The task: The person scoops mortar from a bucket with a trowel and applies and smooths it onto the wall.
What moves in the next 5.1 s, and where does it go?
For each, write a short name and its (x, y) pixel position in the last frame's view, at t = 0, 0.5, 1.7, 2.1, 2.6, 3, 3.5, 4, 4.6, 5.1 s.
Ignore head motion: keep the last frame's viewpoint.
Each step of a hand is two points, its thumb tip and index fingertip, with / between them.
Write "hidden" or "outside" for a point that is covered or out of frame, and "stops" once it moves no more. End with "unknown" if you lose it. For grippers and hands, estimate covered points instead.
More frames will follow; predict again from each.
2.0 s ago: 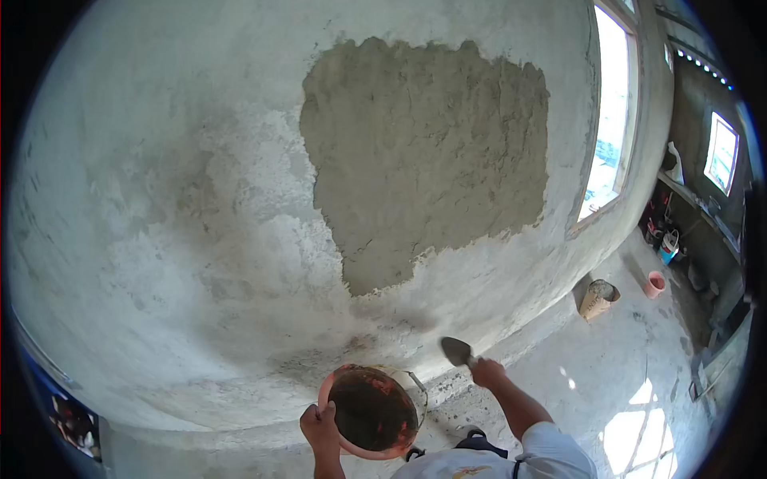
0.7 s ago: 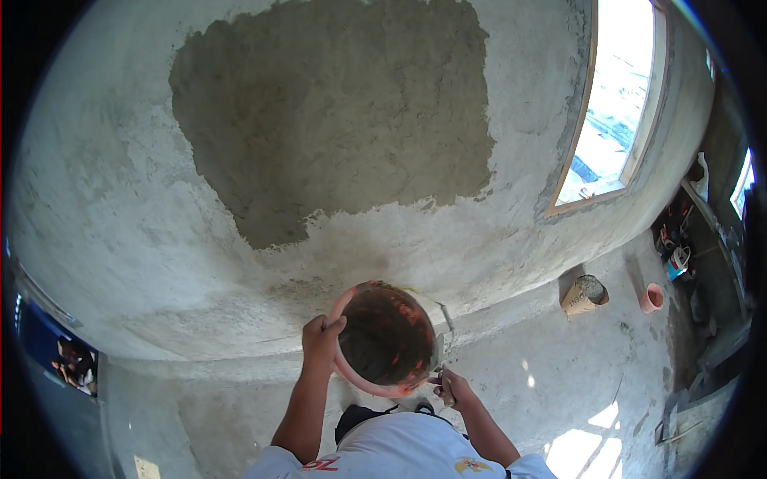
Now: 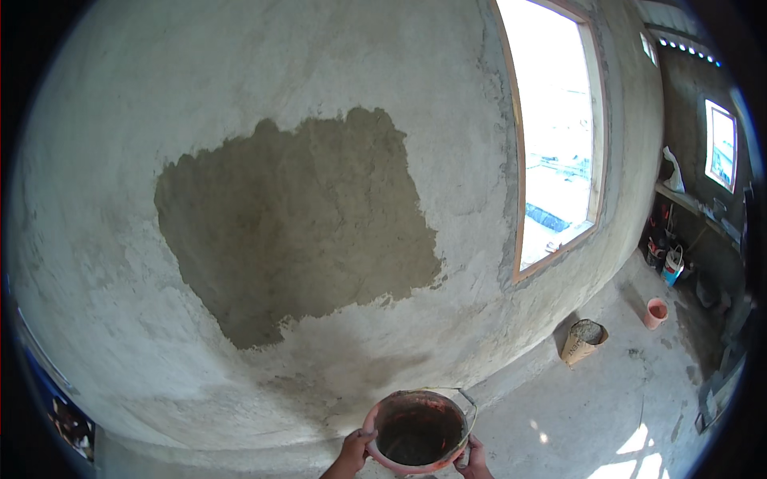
orange plastic mortar bucket: (416, 432) (398, 432) (300, 434) (314, 433) (326, 437) (310, 404) (298, 413) (263, 425) stops
metal masonry trowel: (465, 453) (450, 428) (313, 428) (322, 437) (320, 453) (350, 411) (320, 355) (326, 342) (326, 339) (318, 334)
left hand: (374, 433)/(373, 432) (356, 445)/(363, 445) (276, 418)/(277, 410) (290, 404)/(292, 398) (310, 412)/(310, 406) (275, 393)/(276, 386) (262, 409)/(261, 401) (237, 418)/(236, 413) (233, 412)/(234, 406) (237, 419)/(237, 413)
right hand: (470, 432)/(460, 433) (450, 418)/(445, 428) (337, 437)/(337, 432) (335, 440)/(339, 434) (348, 453)/(346, 457) (388, 421)/(382, 429) (343, 400)/(347, 385) (330, 375)/(339, 366) (334, 370)/(340, 362) (337, 369)/(340, 359)

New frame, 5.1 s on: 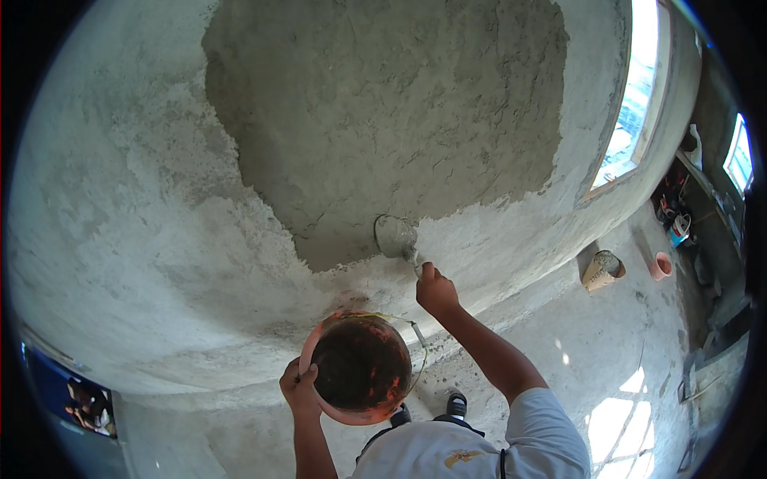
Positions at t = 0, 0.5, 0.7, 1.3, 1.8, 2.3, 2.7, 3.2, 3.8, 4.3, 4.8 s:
orange plastic mortar bucket: (356, 368) (357, 375) (354, 372) (360, 366) (362, 375) (347, 386) (350, 383) (356, 376) (359, 382) (357, 387) (367, 384)
metal masonry trowel: (399, 241) (393, 238) (396, 259) (410, 229) (416, 232) (411, 260) (399, 284) (396, 273) (389, 275) (401, 264) (381, 268)
left hand: (316, 369)/(312, 360) (316, 377)/(313, 368) (316, 377)/(312, 369) (319, 368)/(314, 358) (317, 376)/(313, 365) (306, 389)/(301, 378) (307, 389)/(303, 379) (314, 380)/(310, 372) (317, 385)/(312, 374) (316, 389)/(314, 382) (328, 385)/(325, 375)
right hand: (423, 283)/(427, 270) (421, 282)/(424, 268) (426, 297)/(428, 286) (423, 276)/(432, 269) (425, 274)/(436, 264) (440, 295)/(444, 283) (438, 303)/(437, 293) (436, 292)/(435, 284) (432, 292)/(429, 280) (438, 292)/(439, 279) (422, 292)/(421, 278)

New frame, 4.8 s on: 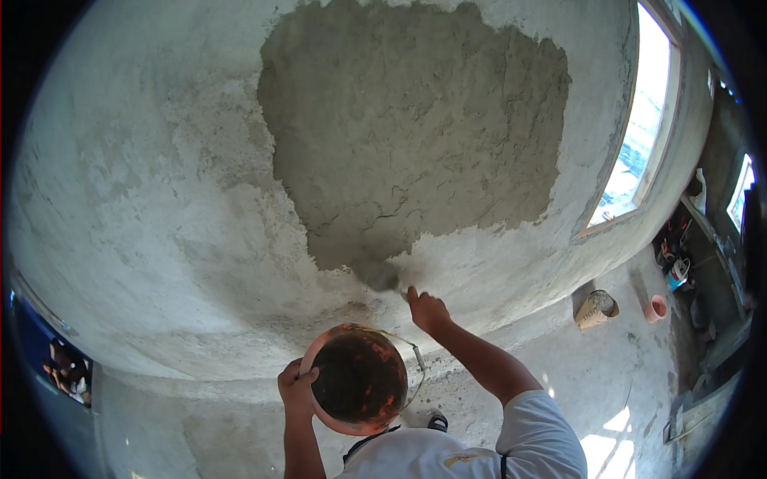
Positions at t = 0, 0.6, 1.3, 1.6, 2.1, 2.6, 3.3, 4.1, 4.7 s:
orange plastic mortar bucket: (354, 380) (351, 363) (353, 381) (348, 385) (340, 387) (338, 389) (342, 393) (342, 395) (324, 388)
metal masonry trowel: (381, 277) (393, 285) (412, 285) (414, 250) (416, 266) (413, 297) (436, 279) (400, 252) (400, 249)
left hand: (316, 375)/(315, 366) (313, 359)/(310, 347) (307, 375)/(304, 361) (307, 379)/(303, 368) (297, 381)/(295, 368) (297, 379)/(293, 368) (300, 390)/(296, 378) (300, 392)/(296, 381) (285, 383)/(284, 372)
right hand: (416, 304)/(417, 291) (430, 309)/(428, 297) (423, 323)/(430, 315) (408, 286)/(419, 282) (404, 307)/(413, 306) (409, 331)/(418, 333) (460, 302)/(469, 295) (402, 295)/(413, 286) (400, 285)/(411, 283)

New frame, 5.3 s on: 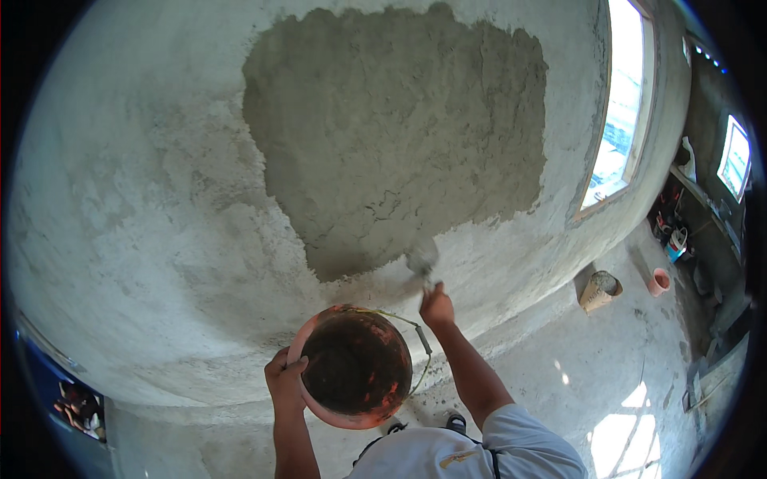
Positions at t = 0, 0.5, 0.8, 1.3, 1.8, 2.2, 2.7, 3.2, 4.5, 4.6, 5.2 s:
orange plastic mortar bucket: (350, 366) (320, 346) (317, 339) (318, 342) (319, 339) (337, 329) (361, 338) (369, 362) (464, 385) (477, 380) (483, 381)
metal masonry trowel: (423, 259) (405, 245) (427, 256) (425, 261) (402, 270) (410, 244) (435, 243) (421, 234) (534, 357) (539, 347) (530, 357)
left hand: (305, 362)/(302, 349) (266, 340)/(263, 319) (264, 330)/(263, 313) (269, 329)/(267, 313) (267, 327)/(267, 310) (287, 316)/(287, 299) (307, 328)/(304, 308) (317, 353)/(312, 335) (429, 388)/(422, 384) (442, 382)/(435, 378) (453, 376)/(443, 369)
right hand: (424, 292)/(435, 289) (415, 274)/(427, 269) (428, 297)/(437, 298) (422, 298)/(431, 300) (438, 279)/(440, 267) (441, 269)/(438, 256) (465, 261)/(464, 253) (449, 259)/(450, 251) (547, 382)/(548, 383) (553, 368)/(557, 369) (553, 377)/(552, 369)

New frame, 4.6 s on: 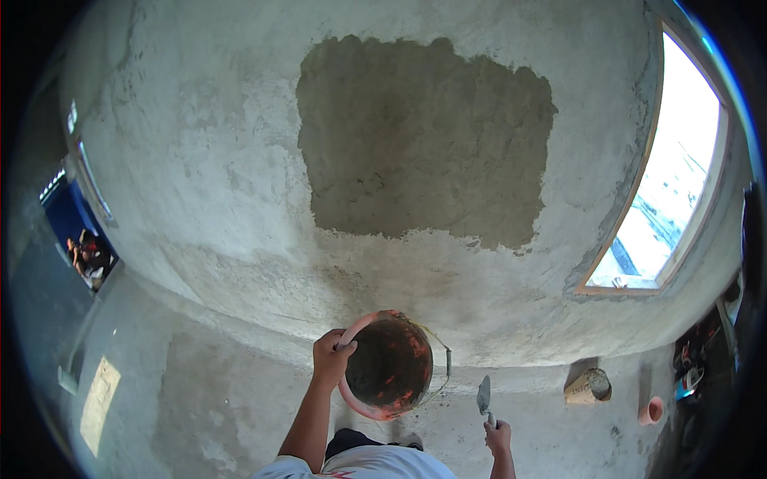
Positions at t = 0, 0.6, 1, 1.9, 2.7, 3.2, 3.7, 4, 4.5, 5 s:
orange plastic mortar bucket: (383, 365) (390, 371) (392, 368) (382, 379) (348, 326) (349, 328) (336, 339) (334, 336) (327, 346) (331, 350)
metal masonry trowel: (484, 398) (456, 391) (402, 365) (387, 411) (406, 332) (417, 263) (429, 268) (415, 244) (435, 243) (426, 277)
left hand: (354, 345)/(352, 339) (367, 348)/(363, 338) (372, 342)/(376, 336) (392, 345)/(400, 341) (325, 310)/(324, 306) (316, 320)/(315, 313) (304, 336)/(300, 338) (302, 333)/(297, 335) (296, 339)/(291, 341) (298, 345)/(290, 347)
right hand: (485, 425)/(489, 428) (465, 423)/(471, 416) (424, 384)/(428, 376) (398, 411)/(401, 414) (429, 358)/(413, 368) (435, 294)/(439, 284) (441, 299)/(446, 289) (433, 274)/(438, 264) (453, 274)/(461, 270) (442, 305)/(451, 301)

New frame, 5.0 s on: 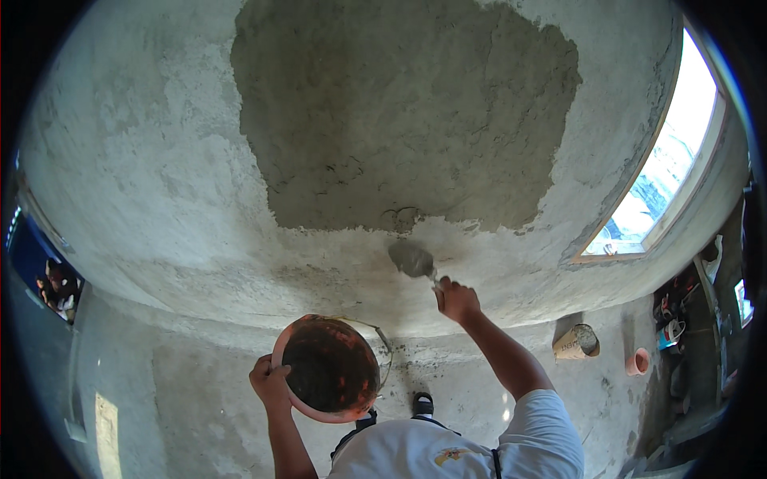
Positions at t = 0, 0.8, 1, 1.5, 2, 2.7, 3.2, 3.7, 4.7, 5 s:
orange plastic mortar bucket: (326, 368) (324, 379) (322, 383) (327, 388) (328, 390) (320, 391) (329, 390) (326, 396) (326, 319) (323, 301)
metal masonry trowel: (415, 261) (422, 268) (440, 211) (424, 259) (427, 243) (430, 237) (430, 220) (409, 260) (389, 272) (412, 202)
left hand: (288, 370)/(280, 374) (285, 383)/(277, 383) (284, 386)/(276, 385) (289, 390)/(281, 391) (285, 394)/(279, 392) (279, 394)/(273, 392) (290, 392)/(282, 393) (288, 398)/(280, 399) (285, 308)/(283, 297) (282, 267)/(287, 253)
right hand: (436, 291)/(446, 285) (415, 301)/(422, 303) (444, 251)/(452, 248) (437, 289)/(447, 288) (409, 274)/(419, 276) (415, 266)/(424, 266) (426, 261)/(438, 259) (409, 294)/(421, 291) (405, 302)/(414, 294) (413, 243)/(427, 239)

